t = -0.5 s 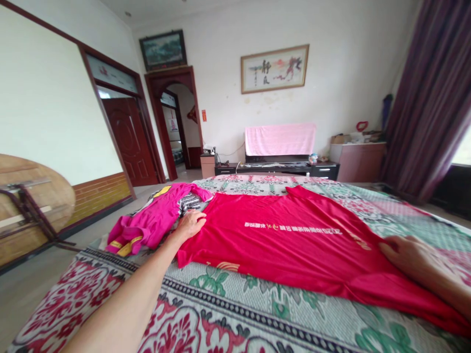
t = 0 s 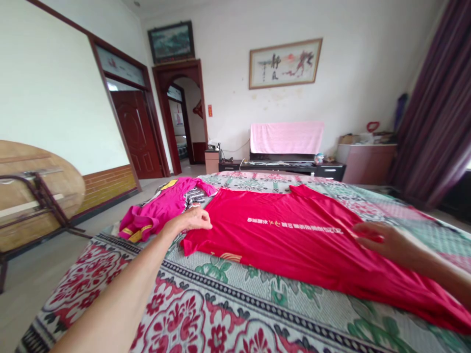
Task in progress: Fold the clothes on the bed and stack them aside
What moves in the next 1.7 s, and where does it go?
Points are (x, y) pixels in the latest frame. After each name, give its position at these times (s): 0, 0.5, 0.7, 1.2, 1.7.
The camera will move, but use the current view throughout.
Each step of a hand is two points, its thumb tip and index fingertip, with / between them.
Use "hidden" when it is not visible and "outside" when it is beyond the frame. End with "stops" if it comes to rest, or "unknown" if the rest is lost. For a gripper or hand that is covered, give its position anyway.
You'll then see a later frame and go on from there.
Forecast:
left hand: (208, 227)/(206, 228) (198, 248)/(200, 248) (196, 236)/(201, 239) (208, 223)/(208, 215) (201, 219)/(204, 215)
right hand: (356, 240)/(353, 235) (380, 288)/(373, 284) (371, 268)/(376, 273) (344, 230)/(347, 227) (355, 231)/(349, 232)

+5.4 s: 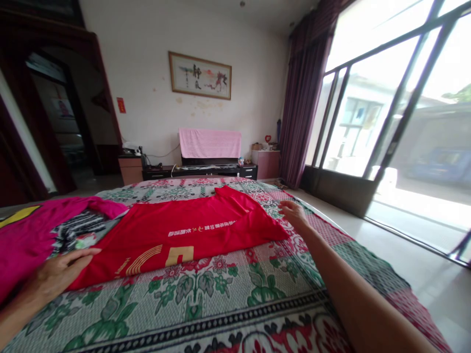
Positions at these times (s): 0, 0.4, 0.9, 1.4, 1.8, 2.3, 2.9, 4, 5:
left hand: (91, 254)/(98, 252) (88, 255)/(97, 252) (93, 256)/(100, 249) (92, 257)/(105, 250) (91, 256)/(101, 250) (96, 253)/(104, 247) (104, 249)/(111, 239) (129, 253)/(135, 243) (73, 258)/(81, 256)

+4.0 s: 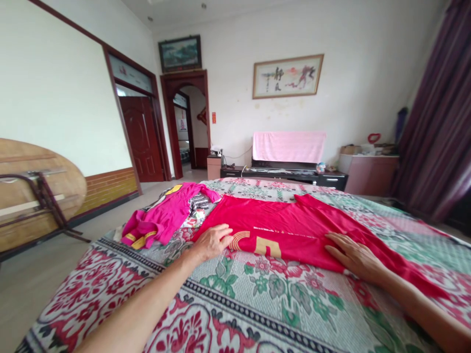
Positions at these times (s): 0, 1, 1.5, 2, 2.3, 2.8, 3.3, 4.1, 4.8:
left hand: (227, 233)/(229, 227) (196, 224)/(198, 224) (197, 226)/(197, 230) unknown
right hand: (327, 247)/(322, 237) (327, 246)/(324, 234) (329, 247)/(324, 237) (330, 247)/(325, 240) (331, 248)/(326, 241) (337, 246)/(330, 234) (357, 227)/(346, 224) (370, 243)/(380, 255) (360, 230)/(350, 228)

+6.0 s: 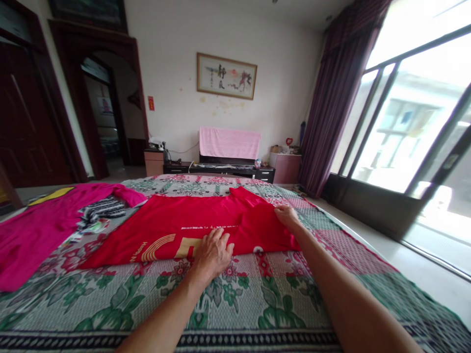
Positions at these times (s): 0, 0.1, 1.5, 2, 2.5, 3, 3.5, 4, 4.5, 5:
right hand: (276, 211)/(273, 214) (277, 210)/(274, 211) (267, 231)/(265, 234) (266, 223)/(261, 226) (264, 222)/(253, 219) (258, 211)/(251, 210) (270, 206)/(262, 201) (266, 210)/(262, 208) (267, 213)/(263, 211) (268, 207)/(265, 208)

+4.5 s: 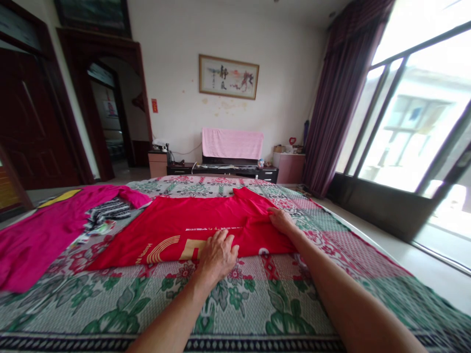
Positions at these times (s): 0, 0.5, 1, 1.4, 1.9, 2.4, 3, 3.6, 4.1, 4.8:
left hand: (235, 246)/(233, 237) (236, 246)/(233, 237) (235, 246)/(233, 237) (235, 245)/(233, 237) (234, 245)/(233, 236) (235, 238)/(235, 228) (243, 218)/(245, 216) (246, 221)/(246, 218) (239, 216)/(238, 219) (237, 211)/(237, 214)
right hand: (272, 215)/(267, 212) (273, 208)/(270, 209) (261, 219)/(255, 216) (298, 224)/(294, 223) (309, 250)/(305, 246) (300, 225)/(296, 231) (297, 225)/(295, 236) (292, 221)/(286, 219) (278, 218)/(275, 219) (275, 207)/(272, 208)

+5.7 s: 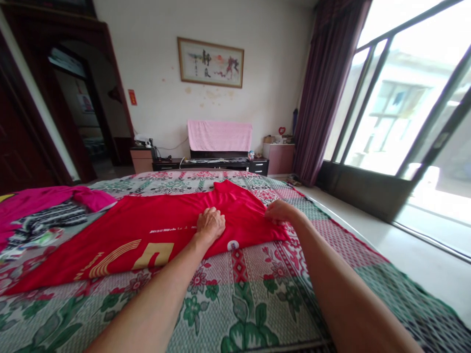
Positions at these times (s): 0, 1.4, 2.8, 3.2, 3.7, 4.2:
left hand: (222, 216)/(220, 218) (241, 240)/(234, 225) (222, 234)/(218, 219) (223, 233)/(218, 219) (221, 233)/(218, 218) (117, 252)/(122, 249)
right hand: (268, 216)/(268, 218) (289, 230)/(290, 234) (230, 206)/(226, 202) (233, 205)/(228, 198) (241, 216)/(237, 211) (267, 237)/(259, 233)

